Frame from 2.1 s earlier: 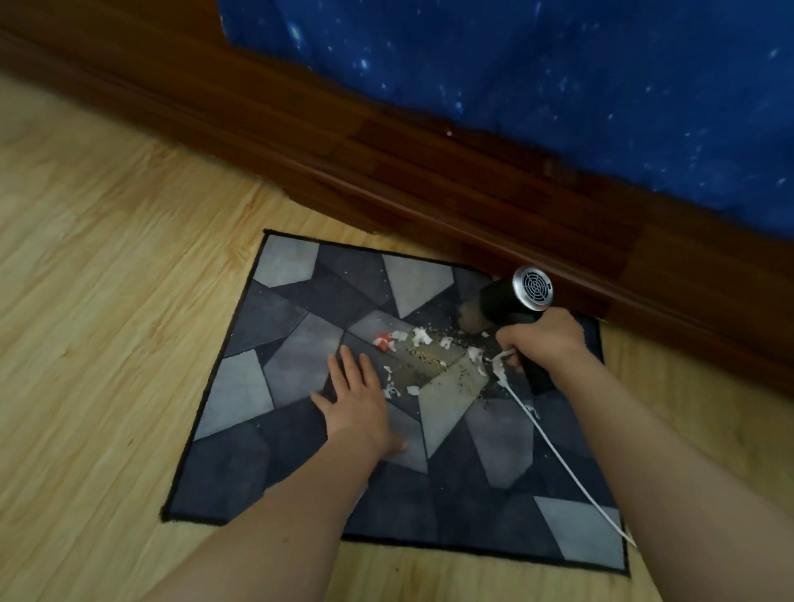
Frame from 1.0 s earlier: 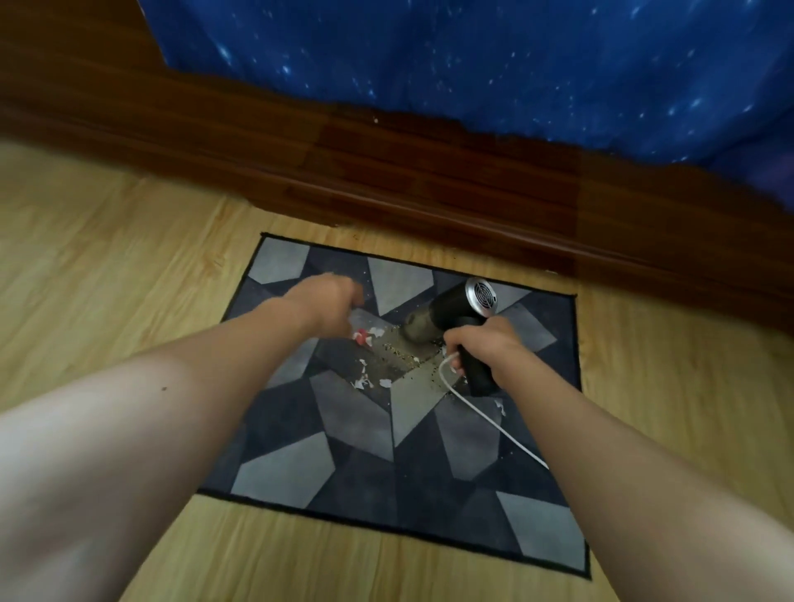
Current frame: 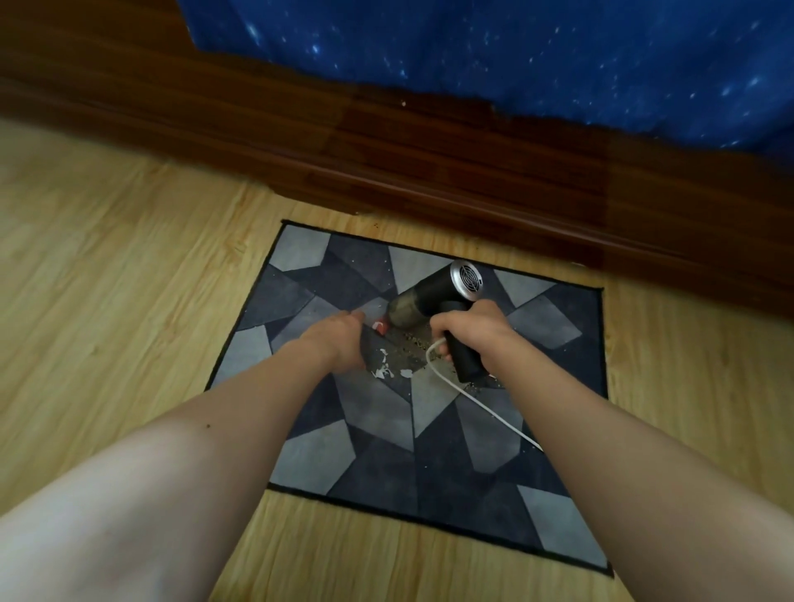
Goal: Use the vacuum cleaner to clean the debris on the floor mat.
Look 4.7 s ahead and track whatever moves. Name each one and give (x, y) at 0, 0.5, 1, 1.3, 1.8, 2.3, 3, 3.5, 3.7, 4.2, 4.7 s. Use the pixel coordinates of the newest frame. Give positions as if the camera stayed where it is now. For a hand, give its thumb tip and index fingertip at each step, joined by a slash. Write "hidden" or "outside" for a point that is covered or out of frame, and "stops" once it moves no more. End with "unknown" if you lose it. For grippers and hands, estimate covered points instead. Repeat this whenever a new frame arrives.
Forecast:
black handheld vacuum cleaner: (438, 293) (437, 299) (426, 299) (420, 308) (439, 318) (435, 326) (484, 310) (470, 307) (467, 309) (463, 309) (501, 316)
left hand: (362, 361)/(359, 313) (359, 364)/(357, 327) (354, 382)/(350, 338) (354, 384)/(351, 341) (354, 387)/(353, 335) (348, 386)/(352, 338) (360, 386)/(366, 345) (374, 382)/(380, 335) stops
right hand: (437, 339)/(441, 331) (433, 341)/(436, 336) (431, 341)/(434, 333) (434, 351)/(435, 346) (457, 361)/(456, 355) (451, 368)/(452, 362) (485, 359)/(489, 350) (471, 348)/(478, 342) (468, 353)/(474, 346) (468, 352)/(472, 345) (506, 367)/(508, 350)

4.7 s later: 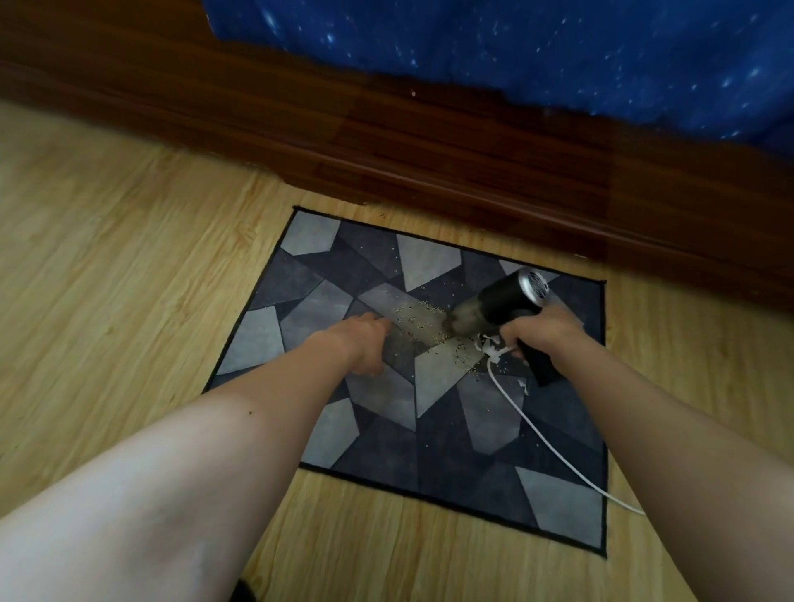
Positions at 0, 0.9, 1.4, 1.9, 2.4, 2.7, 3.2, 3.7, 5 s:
black handheld vacuum cleaner: (504, 302) (499, 311) (506, 311) (522, 314) (497, 313) (481, 308) (477, 314) (484, 315) (521, 348)
left hand: (380, 365)/(386, 322) (403, 375)/(403, 331) (415, 375)/(418, 335) (411, 376)/(415, 337) (409, 388)/(412, 343) (410, 387)/(412, 340) (410, 386)/(412, 341) (411, 388)/(412, 341) (429, 382)/(438, 344)
right hand: (508, 351)/(510, 336) (512, 355)/(511, 348) (510, 358)/(511, 353) (527, 362)/(527, 353) (504, 357)/(505, 348) (488, 348)/(500, 336) (489, 353)/(499, 332) (489, 351)/(505, 331) (535, 389)/(553, 371)

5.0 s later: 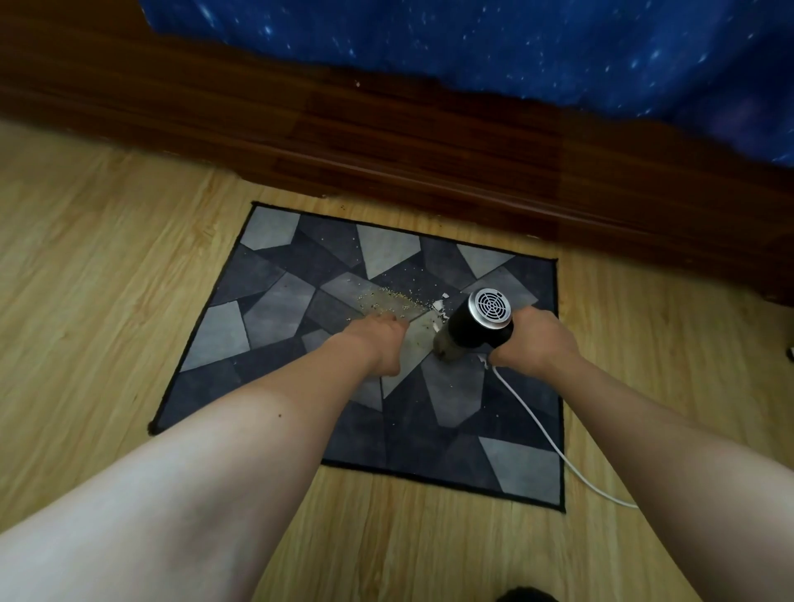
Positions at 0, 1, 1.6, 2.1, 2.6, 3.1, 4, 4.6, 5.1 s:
black handheld vacuum cleaner: (475, 323) (485, 304) (492, 312) (488, 320) (512, 322) (525, 329) (497, 320) (503, 320) (524, 333)
left hand: (392, 362)/(400, 326) (399, 365)/(408, 326) (404, 366)/(410, 328) (406, 370)/(413, 333) (429, 371)/(433, 340) (428, 371)/(434, 337) (420, 371)/(425, 333) (415, 373)/(422, 335) (430, 373)/(430, 337)
right hand: (490, 360)/(504, 342) (495, 339)/(510, 328) (510, 347)/(521, 331) (509, 353)/(519, 342) (529, 359)/(540, 348) (547, 365)/(558, 355) (510, 355)/(524, 343) (522, 351)/(531, 339) (546, 366)/(559, 352)

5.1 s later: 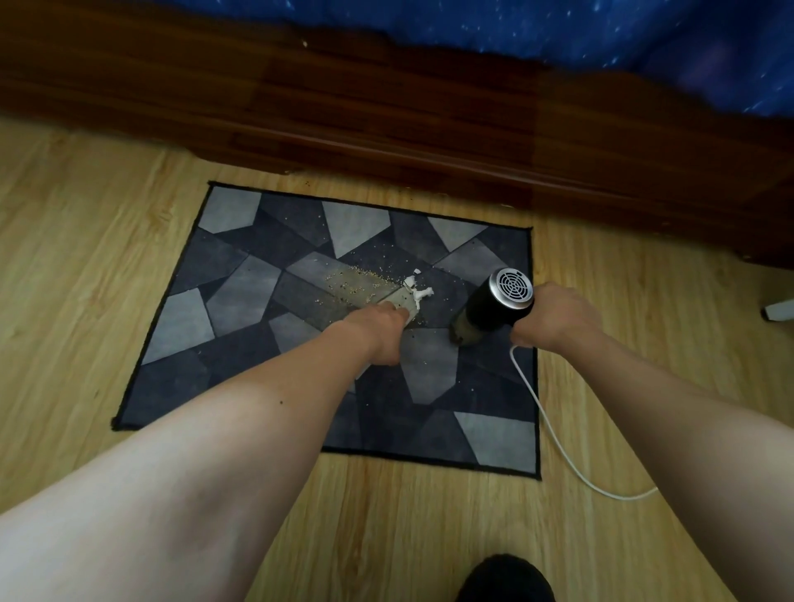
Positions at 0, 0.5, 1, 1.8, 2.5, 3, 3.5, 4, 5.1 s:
black handheld vacuum cleaner: (494, 305) (472, 296) (457, 286) (493, 306) (497, 311) (490, 302) (495, 303) (497, 309) (491, 307)
left hand: (401, 352)/(402, 314) (386, 353)/(391, 317) (381, 352)/(387, 318) (416, 364)/(416, 332) (410, 362)/(411, 333) (402, 357)/(403, 326) (402, 360)/(403, 325) (412, 360)/(414, 328) (403, 359)/(401, 326)
right hand: (517, 339)/(529, 324) (493, 330)/(502, 318) (476, 316)/(482, 301) (512, 340)/(522, 326) (510, 350)/(517, 340) (497, 338)/(506, 333) (511, 338)/(521, 331) (508, 346)/(519, 340) (511, 335)/(520, 329)

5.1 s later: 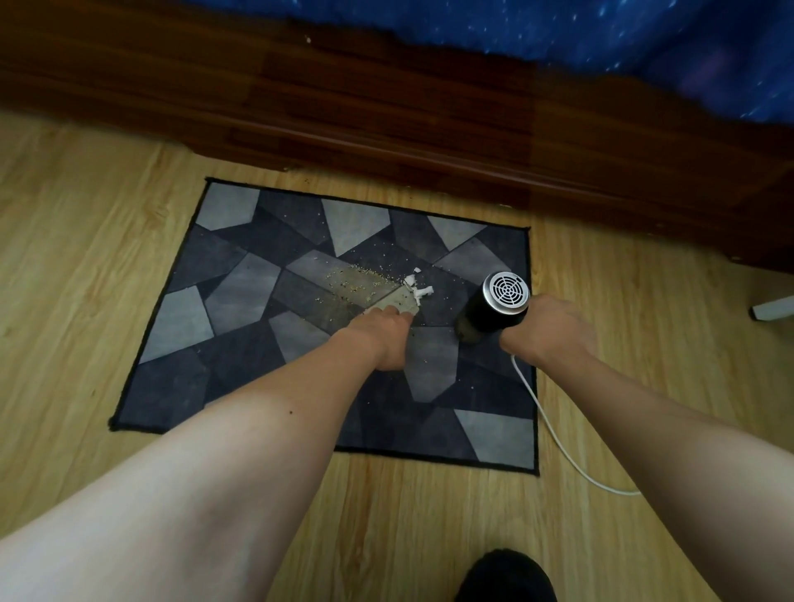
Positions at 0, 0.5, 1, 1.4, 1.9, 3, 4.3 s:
black handheld vacuum cleaner: (493, 307) (470, 285) (471, 279) (463, 270) (441, 243) (431, 224) (401, 245)
left hand: (405, 358)/(402, 325) (385, 353)/(390, 320) (381, 353)/(385, 320) (377, 353)/(381, 318) (376, 347)/(380, 306) (356, 313)/(361, 280) (348, 310)/(342, 276)
right hand: (512, 335)/(521, 329) (472, 323)/(479, 320) (464, 321)/(474, 316) (453, 310)/(465, 304) (439, 273)/(454, 271) (415, 255)/(429, 257) (404, 283)/(414, 273)

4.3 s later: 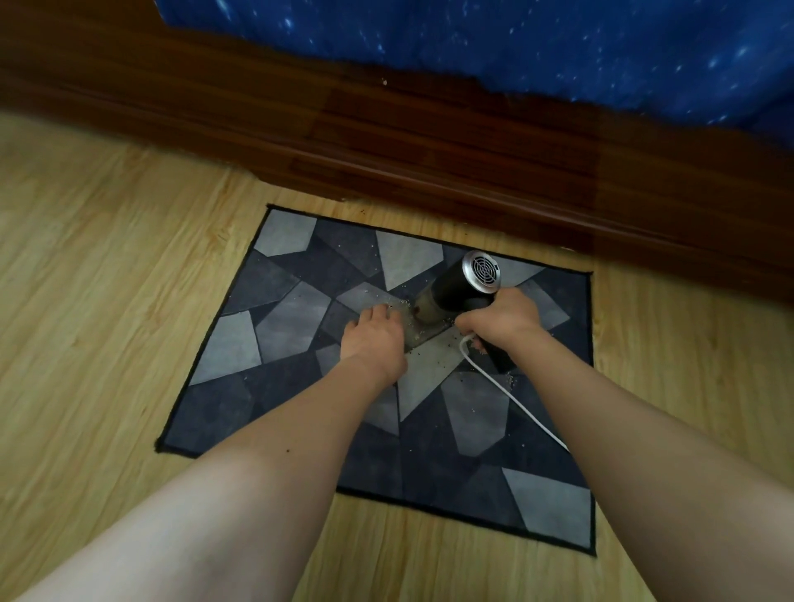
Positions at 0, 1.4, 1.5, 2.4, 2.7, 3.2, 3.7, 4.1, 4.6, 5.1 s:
black handheld vacuum cleaner: (459, 288) (457, 309) (449, 309) (423, 298) (406, 285) (427, 290) (441, 293) (421, 281) (422, 281) (414, 284)
left hand: (397, 350)/(392, 312) (375, 355)/(371, 320) (375, 355)/(370, 320) (362, 357)/(358, 318) (348, 353)/(347, 321) (358, 353)/(355, 320) (367, 356)/(363, 321) (358, 358)/(355, 318) stops
right hand: (460, 328)/(469, 317) (469, 350)/(478, 334) (460, 348)/(473, 332) (436, 333)/(446, 317) (415, 320)/(425, 302) (438, 325)/(451, 309) (453, 329)/(463, 314) (423, 315)/(439, 297) (427, 316)/(443, 301) (421, 322)/(436, 309)

